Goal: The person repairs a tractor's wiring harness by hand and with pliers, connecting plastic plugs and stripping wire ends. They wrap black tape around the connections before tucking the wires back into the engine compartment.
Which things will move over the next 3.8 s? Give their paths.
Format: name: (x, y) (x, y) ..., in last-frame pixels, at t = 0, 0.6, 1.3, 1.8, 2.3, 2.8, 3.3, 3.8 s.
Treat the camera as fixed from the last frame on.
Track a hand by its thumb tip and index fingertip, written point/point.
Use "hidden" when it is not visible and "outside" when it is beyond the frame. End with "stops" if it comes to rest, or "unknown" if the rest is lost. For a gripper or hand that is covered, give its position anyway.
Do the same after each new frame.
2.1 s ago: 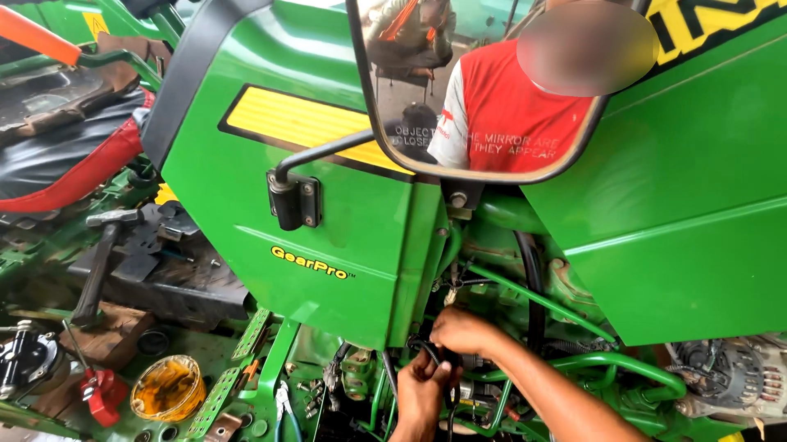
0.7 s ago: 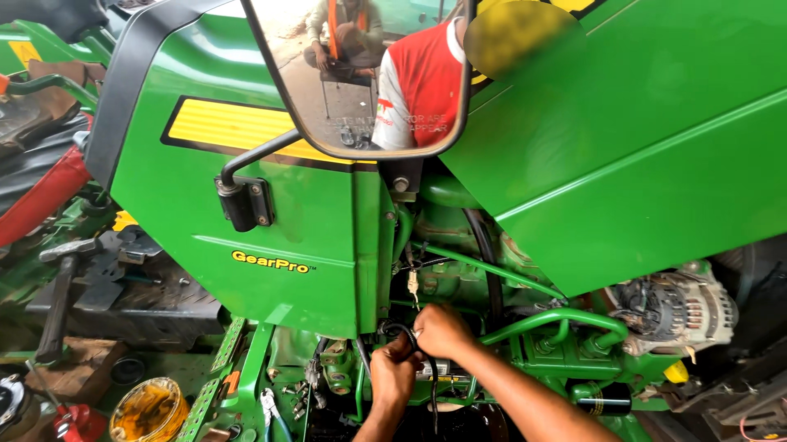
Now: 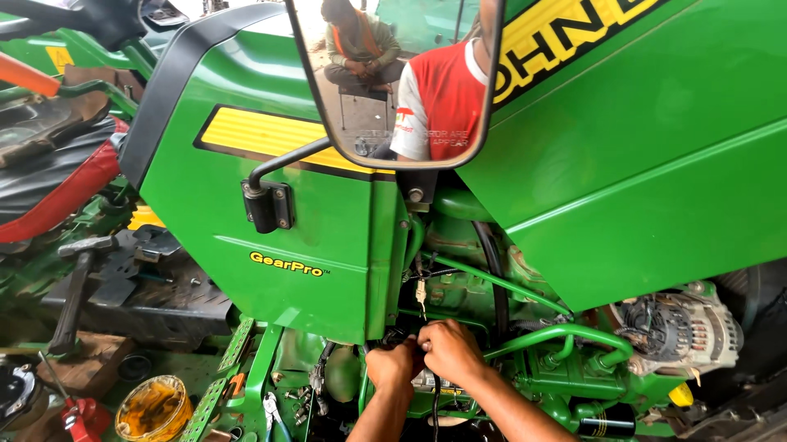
black wiring harness cable: (435, 378) (435, 371) (438, 385) (436, 376) (434, 380) (430, 355) (434, 375) (434, 387)
left hand: (412, 335)/(414, 344) (400, 333)/(404, 339) (408, 344)/(410, 345) (406, 344)/(410, 339) (416, 353)/(420, 343) (419, 352)/(419, 340) (425, 345)/(422, 334) (421, 342)/(421, 331)
right hand: (429, 347)/(421, 345) (431, 350)/(425, 345) (430, 358)/(428, 357) (436, 355)/(440, 355) (434, 358)/(437, 349) (432, 350)/(438, 349) (427, 335)/(431, 341) (429, 339)/(428, 339)

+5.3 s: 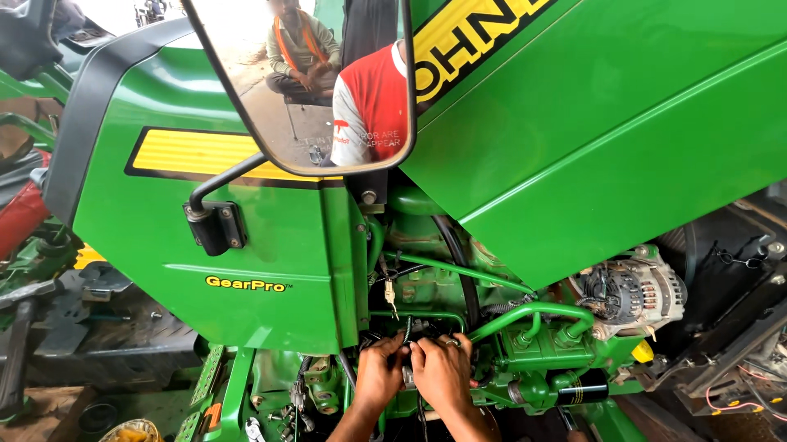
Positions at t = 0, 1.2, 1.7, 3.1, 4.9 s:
left hand: (404, 350)/(407, 335) (401, 360)/(407, 352) (407, 340)/(410, 337) (417, 343)/(422, 353) outside
right hand: (413, 345)/(417, 352) (418, 347)/(422, 354) (426, 335)/(424, 334) (435, 342)/(426, 340) unknown

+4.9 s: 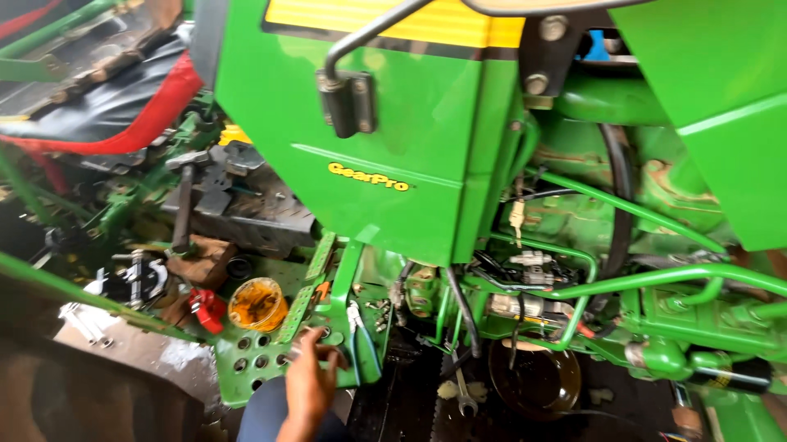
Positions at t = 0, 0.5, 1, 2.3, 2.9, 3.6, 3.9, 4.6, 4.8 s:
black wiring harness cable: (520, 307) (520, 307) (520, 307) (520, 307) (520, 307) (524, 343) (521, 349) stops
black electrical tape roll: (330, 356) (473, 415) (479, 390) (510, 363) (534, 339) (525, 322) (521, 331) (517, 319) (514, 315)
left hand: (329, 361)/(315, 345) (450, 394)/(437, 376) (491, 423)/(477, 394) (505, 394)/(512, 371) (512, 350)/(517, 321) (519, 314)/(526, 293) (505, 314)/(513, 311) (516, 315)/(522, 293) (519, 315)/(521, 298)

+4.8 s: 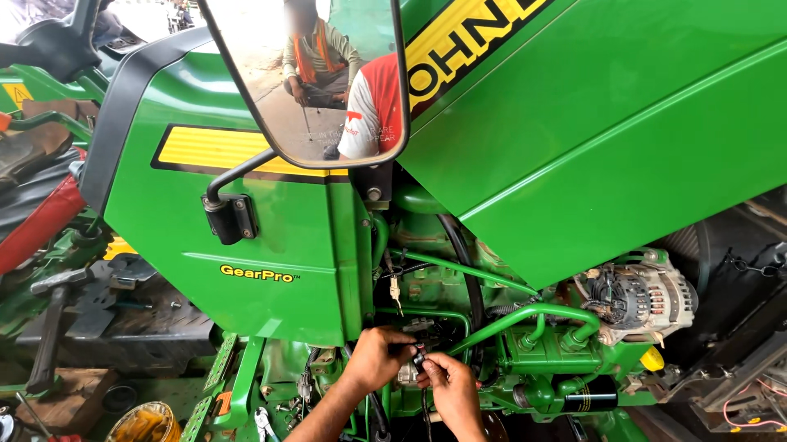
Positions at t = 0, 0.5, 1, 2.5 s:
black wiring harness cable: (424, 393) (422, 376) (415, 364) (424, 385)
black electrical tape roll: (419, 362) (429, 349) (424, 367) (429, 366)
left hand: (415, 358)/(416, 343) (406, 354)/(412, 345) (421, 341)/(405, 355) (423, 352)/(404, 363)
right hand: (425, 363)/(419, 359) (451, 345)/(445, 333) (416, 369)/(458, 345) (420, 366)/(447, 338)

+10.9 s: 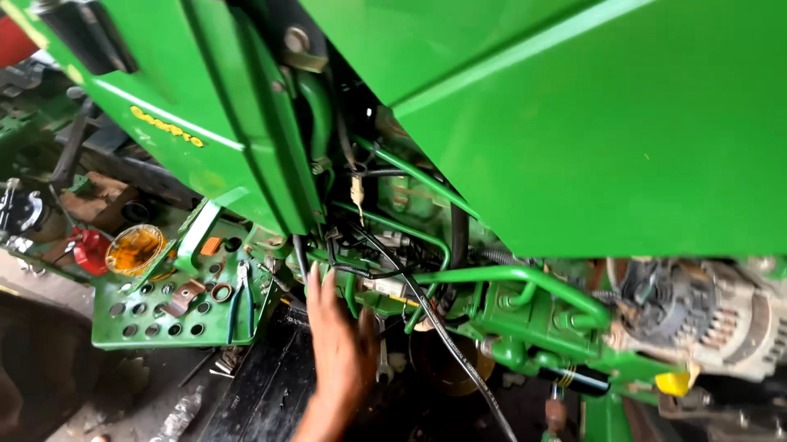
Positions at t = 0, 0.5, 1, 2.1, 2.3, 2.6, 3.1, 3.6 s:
black wiring harness cable: (418, 295) (391, 307) (366, 320) (374, 327) (378, 343) (389, 353) hidden hidden
left hand: (359, 306)/(317, 273) (384, 253)/(393, 238) (347, 313)/(338, 275) (380, 278)/(380, 262) (391, 290)/(397, 264) (397, 267)/(403, 262) (413, 318)/(409, 304) (516, 406)/(507, 392)

